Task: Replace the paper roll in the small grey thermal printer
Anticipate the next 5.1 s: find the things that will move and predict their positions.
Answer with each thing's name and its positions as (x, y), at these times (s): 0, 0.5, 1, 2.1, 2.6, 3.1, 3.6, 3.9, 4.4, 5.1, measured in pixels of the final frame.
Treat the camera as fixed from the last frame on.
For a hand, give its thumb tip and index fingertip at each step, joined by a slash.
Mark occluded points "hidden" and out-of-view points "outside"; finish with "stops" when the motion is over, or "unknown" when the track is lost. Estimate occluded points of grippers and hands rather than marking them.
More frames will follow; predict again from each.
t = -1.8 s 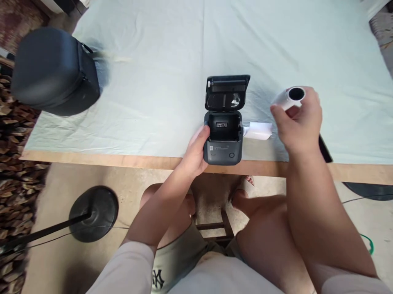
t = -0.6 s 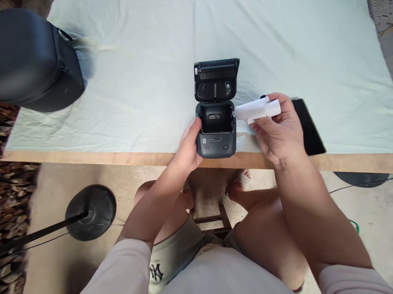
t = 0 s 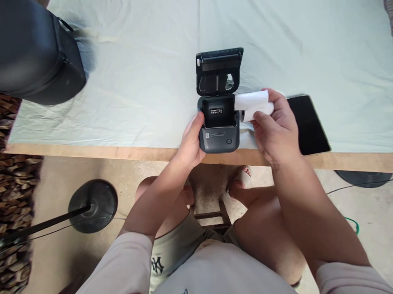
small grey thermal printer: (219, 122) (221, 123) (224, 126) (228, 127) (224, 127) (221, 126) (228, 127) (226, 126) (221, 121) (220, 122)
thicker white paper roll with narrow core: (254, 105) (259, 105) (237, 111) (229, 125) (229, 124) (228, 123) (228, 121) (235, 118) (264, 127) (272, 134)
left hand: (199, 103)/(215, 105) (203, 104)/(216, 108) (216, 110)/(220, 114) (230, 139)/(222, 115) (217, 113)/(224, 114) (195, 111)/(213, 105) (215, 113)/(224, 115) (215, 112)/(220, 118) (202, 106)/(217, 106) (204, 104)/(218, 107)
right hand: (254, 113)/(251, 92) (254, 114)/(254, 98) (239, 122)/(240, 109) unknown

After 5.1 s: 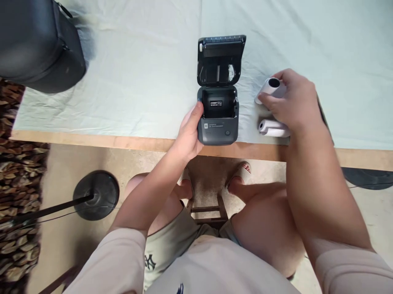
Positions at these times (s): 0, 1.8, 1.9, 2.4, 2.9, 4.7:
left hand: (201, 93)/(216, 97) (213, 113)/(215, 104) (209, 105)/(215, 105) (195, 96)/(215, 91) (196, 92)/(220, 102) (209, 96)/(216, 104)

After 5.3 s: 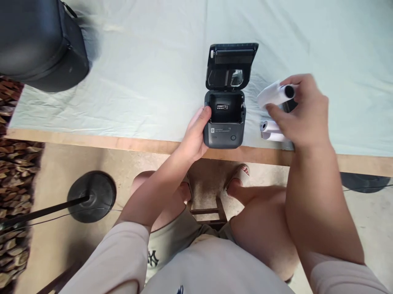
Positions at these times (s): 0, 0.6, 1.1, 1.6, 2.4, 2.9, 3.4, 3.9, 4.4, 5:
small grey thermal printer: (225, 116) (225, 116) (225, 116) (226, 120) (229, 119) (231, 124) (227, 124) (229, 121) (233, 124) (225, 115)
thin white paper roll with wide black core: (278, 94) (263, 113) stops
thicker white paper roll with narrow core: (272, 131) (273, 134) (306, 108) (235, 113) (228, 118) (231, 117) (233, 117) (235, 116) (239, 124) (259, 122)
left hand: (211, 103)/(222, 104) (211, 100)/(224, 101) (205, 100)/(224, 104) (217, 103)/(220, 109) (232, 121)/(223, 111) (225, 122)/(224, 107) (199, 98)/(219, 99) (210, 99)/(225, 110) (228, 111)/(227, 111) (209, 97)/(223, 105)
right hand: (266, 111)/(272, 90) (275, 138)/(266, 129) (271, 114)/(296, 99) (235, 111)/(241, 107) (255, 123)/(246, 106) unknown

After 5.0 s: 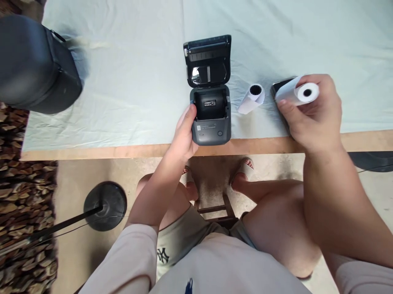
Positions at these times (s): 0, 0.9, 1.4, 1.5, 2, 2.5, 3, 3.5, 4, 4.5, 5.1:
small grey thermal printer: (211, 111) (210, 113) (209, 113) (210, 114) (209, 112) (213, 116) (212, 117) (212, 115) (219, 117) (215, 115) (209, 112)
thin white paper roll with wide black core: (252, 98) (239, 94) (192, 97) (203, 102) (197, 114) hidden hidden hidden (219, 113) (223, 110) (242, 96)
thicker white paper roll with narrow core: (236, 113) (265, 105) stops
left hand: (191, 95)/(208, 102) (203, 101)/(204, 107) (195, 98)/(206, 104) (198, 101)/(207, 104) (196, 98)/(204, 105) (211, 118)/(206, 107) (194, 102)/(207, 107) (185, 106)/(201, 94) (206, 107)/(213, 103) (205, 104)/(208, 104) (192, 102)/(198, 108)

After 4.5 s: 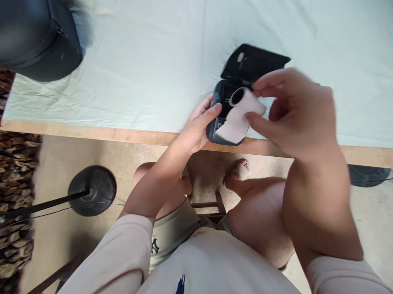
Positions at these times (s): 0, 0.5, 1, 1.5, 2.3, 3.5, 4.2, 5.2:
small grey thermal printer: (230, 109) (223, 105) (224, 104) (223, 105) (227, 107) (229, 108) (224, 114) (224, 111)
thin white paper roll with wide black core: (244, 103) (267, 92) (257, 103) stops
thicker white paper roll with narrow core: (296, 102) (296, 102) (296, 102) (296, 102) (259, 77) (229, 107) hidden hidden
left hand: (221, 96)/(224, 97) (207, 91)/(213, 99) (208, 92)/(217, 97) (206, 90)/(220, 95) (215, 92)/(222, 96) (232, 118)/(223, 99) (214, 92)/(223, 96) (202, 92)/(214, 96)
right hand: (246, 113)/(252, 88) (234, 102)/(239, 80) (240, 112)/(230, 103) (301, 94)/(328, 75) (246, 100)/(259, 47) (220, 99)/(222, 76) (221, 109)/(218, 88) (233, 107)/(232, 79)

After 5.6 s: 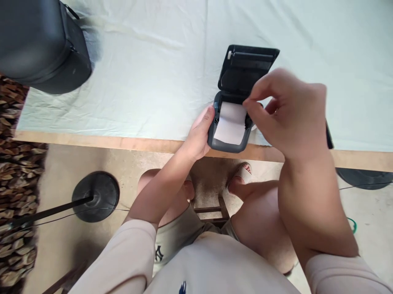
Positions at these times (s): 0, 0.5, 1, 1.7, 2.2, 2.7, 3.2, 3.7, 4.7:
thin white paper roll with wide black core: (259, 112) (259, 112) (259, 112) (258, 109) (234, 101) (241, 103) (223, 110) hidden hidden
thicker white paper roll with narrow core: (233, 114) (296, 79) (294, 90) (292, 100) (292, 100) (292, 100) (292, 100) hidden hidden
left hand: (215, 99)/(226, 108) (214, 100)/(229, 105) (206, 97)/(221, 100) (205, 92)/(220, 100) (211, 96)/(221, 106) (229, 109)/(218, 99) (224, 104)/(218, 101) (236, 125)/(221, 100) (206, 103)/(219, 103)
right hand: (248, 105)/(251, 103) (287, 97)/(295, 76) unknown

